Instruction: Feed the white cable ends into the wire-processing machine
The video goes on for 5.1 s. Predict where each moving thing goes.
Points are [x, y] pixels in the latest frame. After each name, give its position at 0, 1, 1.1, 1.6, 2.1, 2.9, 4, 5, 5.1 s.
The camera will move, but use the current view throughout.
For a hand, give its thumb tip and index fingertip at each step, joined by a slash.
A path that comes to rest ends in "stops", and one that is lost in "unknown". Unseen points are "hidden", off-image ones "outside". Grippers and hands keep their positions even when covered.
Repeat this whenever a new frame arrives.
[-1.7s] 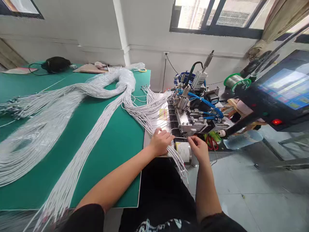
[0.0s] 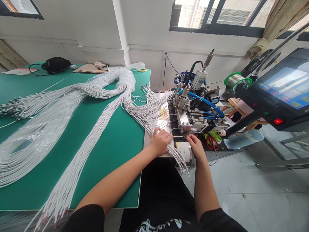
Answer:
white cable: hidden hidden hidden hidden hidden [186, 153] [181, 139] [179, 137] [179, 137]
right hand: [186, 137]/[187, 141] [186, 136]/[188, 141] [186, 136]/[188, 140] [186, 136]/[189, 141] [192, 137]/[190, 141] [186, 153]/[182, 150] [191, 138]/[188, 137] [186, 136]/[187, 140] [188, 137]/[187, 140]

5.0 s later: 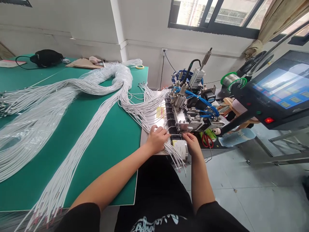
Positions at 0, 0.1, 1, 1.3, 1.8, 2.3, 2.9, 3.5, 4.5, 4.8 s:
white cable: hidden hidden [189, 144] [187, 142] [180, 137] [179, 135] [176, 134] [176, 134] [175, 134] [172, 129]
left hand: [163, 138]/[170, 136] [164, 138]/[170, 136] [169, 139]/[177, 135] [175, 148]/[178, 143] [169, 137]/[168, 138] [163, 136]/[170, 134] [163, 138]/[168, 135] [164, 138]/[169, 136] [164, 138]/[168, 136] [165, 137]/[169, 133]
right hand: [183, 134]/[183, 138] [184, 135]/[183, 138] [188, 146]/[185, 141] [197, 140]/[196, 137] [195, 136]/[192, 134] [189, 136]/[187, 135] [182, 134]/[184, 138] [183, 134]/[185, 139] [182, 134]/[184, 137] [188, 135]/[188, 139]

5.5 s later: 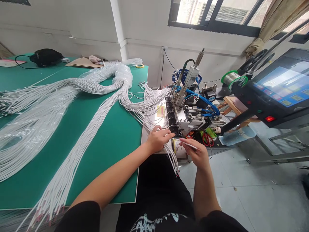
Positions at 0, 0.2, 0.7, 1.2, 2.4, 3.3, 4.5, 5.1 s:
white cable: [183, 142] [179, 136] [179, 135] [179, 135] [174, 128] hidden hidden hidden
left hand: [167, 136]/[174, 134] [171, 136]/[174, 134] [168, 135]/[169, 138] [165, 136]/[173, 135] [166, 136]/[171, 132] [170, 138]/[176, 135] [171, 138]/[169, 140] [169, 139]/[174, 136]
right hand: [184, 145]/[179, 140] [186, 139]/[183, 135] [188, 134]/[185, 131] [185, 135]/[184, 135] [188, 134]/[187, 139] [184, 144]/[181, 141] [192, 136]/[188, 134] [189, 136]/[188, 135]

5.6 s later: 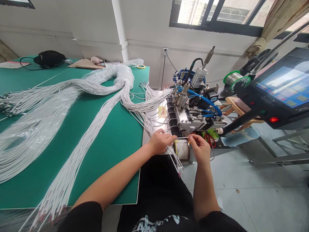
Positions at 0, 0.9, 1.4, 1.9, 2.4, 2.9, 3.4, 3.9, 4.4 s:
left hand: [170, 140]/[175, 137] [169, 138]/[176, 135] [168, 136]/[175, 135] [170, 136]/[174, 135] [171, 135]/[174, 135] [169, 135]/[174, 135] [168, 134]/[174, 135] [167, 135]/[173, 135] [165, 136]/[172, 135]
right hand: [190, 137]/[189, 136] [189, 134]/[187, 137] [188, 133]/[186, 137] [185, 133]/[185, 135] stops

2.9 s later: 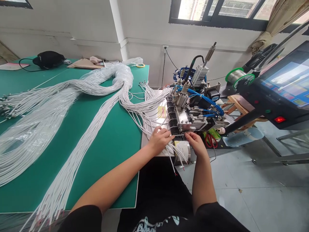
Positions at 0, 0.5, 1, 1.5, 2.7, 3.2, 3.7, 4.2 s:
left hand: [169, 136]/[174, 136] [167, 136]/[173, 136] [167, 136]/[173, 136] [164, 138]/[172, 136] [174, 141]/[176, 135] [167, 138]/[175, 136] [165, 139]/[173, 136] [168, 139]/[171, 137]

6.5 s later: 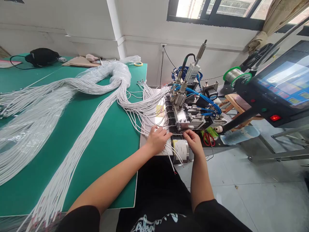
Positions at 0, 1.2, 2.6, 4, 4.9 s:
white cable: [177, 134] [173, 126] hidden hidden hidden
white cable: hidden hidden [171, 157] [183, 141] [179, 138]
left hand: [163, 137]/[171, 134] [165, 136]/[170, 131] [167, 137]/[172, 136] [171, 140]/[177, 136] [166, 137]/[169, 139]
right hand: [184, 133]/[185, 137] [190, 138]/[189, 142] [173, 159]/[169, 156] [190, 144]/[186, 140] [190, 137]/[185, 135]

